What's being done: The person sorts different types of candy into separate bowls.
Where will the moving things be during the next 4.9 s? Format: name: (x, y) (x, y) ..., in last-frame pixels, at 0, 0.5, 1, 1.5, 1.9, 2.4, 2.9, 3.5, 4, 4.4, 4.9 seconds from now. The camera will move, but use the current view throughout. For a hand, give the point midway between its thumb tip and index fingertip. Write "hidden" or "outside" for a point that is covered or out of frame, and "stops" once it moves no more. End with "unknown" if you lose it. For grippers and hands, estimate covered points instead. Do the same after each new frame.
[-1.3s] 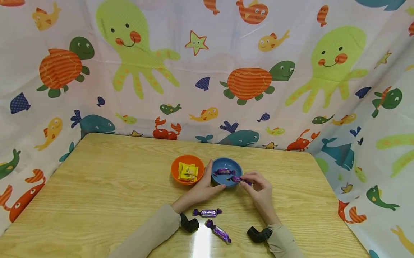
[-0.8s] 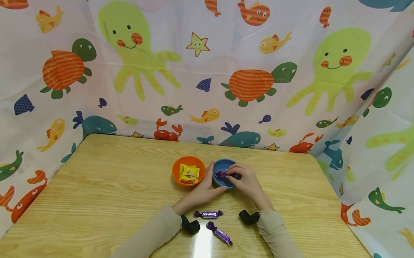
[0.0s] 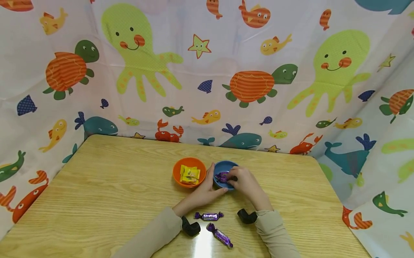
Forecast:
purple wrapped candy: (210, 216) (210, 216) (210, 216) (210, 216) (211, 216) (212, 216) (223, 198) (227, 176) (227, 181) (227, 183) (227, 184)
right hand: (228, 180) (223, 178) (221, 202) (212, 216) (214, 215) (215, 216) (225, 198) (227, 178) (228, 182) stops

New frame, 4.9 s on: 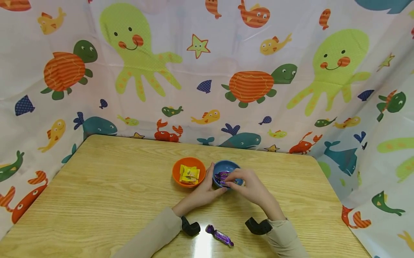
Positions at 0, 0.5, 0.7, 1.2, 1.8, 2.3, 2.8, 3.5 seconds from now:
purple wrapped candy: (221, 237) (221, 237) (221, 237) (222, 231) (221, 229) (228, 206) (229, 173) (226, 176)
right hand: (227, 182) (223, 211) (221, 225) (223, 230) (224, 227) (230, 205) (231, 173) (229, 174)

